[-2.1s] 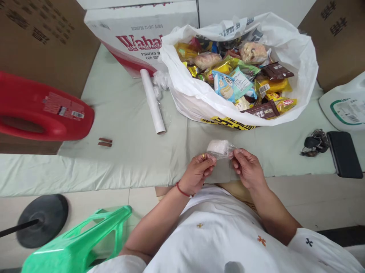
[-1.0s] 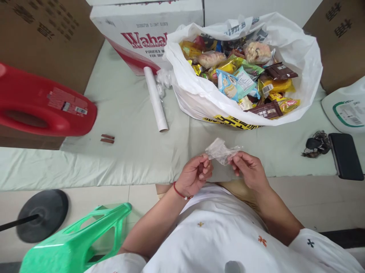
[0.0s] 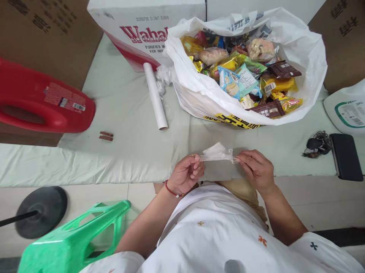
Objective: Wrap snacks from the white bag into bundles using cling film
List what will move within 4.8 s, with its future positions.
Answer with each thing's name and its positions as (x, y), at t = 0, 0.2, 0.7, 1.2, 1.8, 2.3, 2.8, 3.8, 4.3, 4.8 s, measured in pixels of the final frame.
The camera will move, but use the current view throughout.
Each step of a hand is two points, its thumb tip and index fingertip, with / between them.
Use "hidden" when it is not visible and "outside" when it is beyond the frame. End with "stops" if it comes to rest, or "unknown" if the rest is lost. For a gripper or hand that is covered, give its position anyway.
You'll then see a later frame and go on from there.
clear cling film sheet: (217, 153) (219, 154) (217, 163) (223, 157) (221, 154) (208, 156) (208, 160) (227, 157) (229, 158) (224, 154)
left hand: (201, 159)/(195, 168) (202, 161)/(194, 171) (206, 161)/(197, 171) (205, 154)/(203, 160) (212, 157)/(209, 168) (189, 147)/(190, 159) (191, 158)/(193, 164) (204, 151)/(200, 161) (201, 146)/(210, 153) (213, 149)/(212, 158)
right hand: (240, 160)/(233, 159) (241, 161)/(235, 159) (235, 175)/(237, 156) (236, 156)/(236, 157) (238, 158)/(239, 147) (247, 149)/(245, 159) (226, 149)/(226, 151) (256, 150)/(254, 147) (230, 147)/(231, 152) (236, 146)/(231, 152)

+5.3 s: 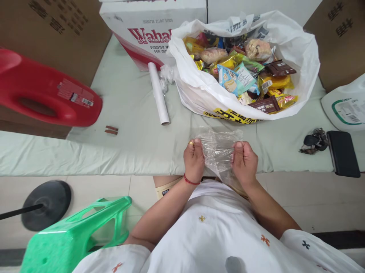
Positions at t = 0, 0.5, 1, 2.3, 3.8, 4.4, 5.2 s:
clear cling film sheet: (218, 150) (220, 153) (216, 156) (233, 151) (238, 149) (235, 147) (230, 148)
left hand: (199, 137)/(200, 151) (202, 145)/(202, 159) (212, 147)/(217, 152) (193, 136)/(204, 144) (200, 157)/(197, 166) (219, 155)/(216, 164) (203, 157)/(199, 161)
right hand: (237, 143)/(232, 150) (240, 142)/(237, 150) (234, 142)/(231, 149) (264, 142)/(255, 148) (270, 135)/(266, 144) (264, 136)/(261, 145) (272, 141)/(260, 131)

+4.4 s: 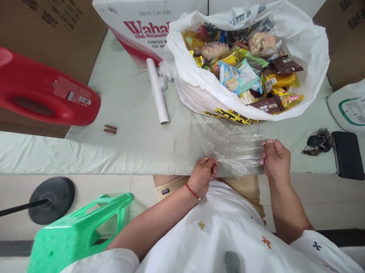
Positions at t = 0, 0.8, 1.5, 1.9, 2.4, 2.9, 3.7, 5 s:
clear cling film sheet: (236, 148) (230, 149) (225, 153) (229, 151) (228, 155) (226, 156) (224, 158) (219, 151)
left hand: (219, 156)/(216, 165) (202, 159)/(199, 163) (195, 147)/(195, 156) (198, 149)/(194, 159) (199, 149)/(195, 159) (199, 149)/(198, 160) (194, 164)/(194, 163) (198, 142)/(208, 141)
right hand: (266, 137)/(262, 146) (275, 143)/(263, 132) (256, 144)/(254, 145) (269, 137)/(268, 135) (241, 177)/(238, 186) (259, 190)/(265, 200) (209, 142)/(205, 134) (234, 134)/(238, 124)

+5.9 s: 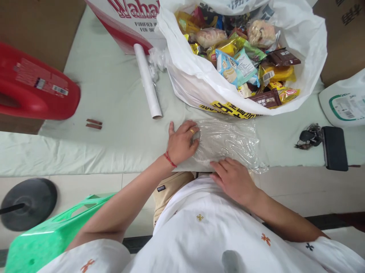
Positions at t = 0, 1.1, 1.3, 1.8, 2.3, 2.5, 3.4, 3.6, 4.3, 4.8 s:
clear cling film sheet: (224, 146) (222, 150) (220, 154) (220, 148) (216, 151) (216, 151) (218, 151) (217, 149) (214, 154) (211, 153)
left hand: (197, 140)/(201, 133) (198, 133)/(200, 130) (198, 135)/(198, 138) (207, 144)/(204, 129) (204, 144)/(199, 128) (203, 143)/(197, 127) (205, 141)/(198, 124) (202, 139)/(191, 121) (205, 141)/(181, 118) (205, 140)/(180, 118)
right hand: (211, 177)/(211, 168) (196, 185)/(198, 188) (189, 193)/(190, 193) (202, 173)/(198, 174) (224, 128)/(225, 131) (224, 126)/(226, 130) unknown

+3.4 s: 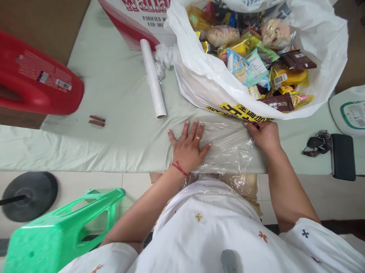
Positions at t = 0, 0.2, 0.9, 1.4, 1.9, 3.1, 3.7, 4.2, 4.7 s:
left hand: (210, 143)/(204, 125) (207, 140)/(196, 121) (209, 143)/(186, 119) (210, 142)/(185, 118) (208, 145)/(208, 135) (209, 143)/(204, 128) (209, 144)/(205, 130) (208, 142)/(202, 127) (207, 144)/(205, 130)

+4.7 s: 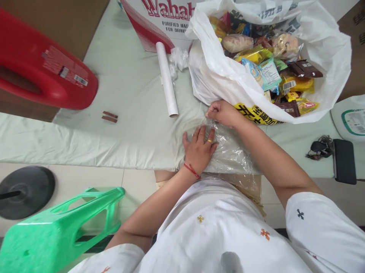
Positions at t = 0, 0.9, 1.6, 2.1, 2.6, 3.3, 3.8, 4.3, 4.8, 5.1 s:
clear cling film sheet: (227, 155) (226, 156) (227, 154) (227, 155) (227, 155) (221, 149) stops
left hand: (216, 143)/(214, 130) (215, 143)/(210, 131) (218, 150)/(212, 132) (218, 153)/(213, 135) (218, 152)/(212, 134) (215, 136)/(208, 120) (211, 132)/(206, 117) unknown
right hand: (204, 116)/(210, 116) (194, 124)/(194, 122) (215, 113)/(214, 117) (217, 125)/(219, 126) (214, 118)/(216, 120) (233, 137)/(225, 122) (273, 163)/(267, 171) (254, 159)/(255, 167) (250, 164)/(251, 172) (255, 167)/(255, 173)

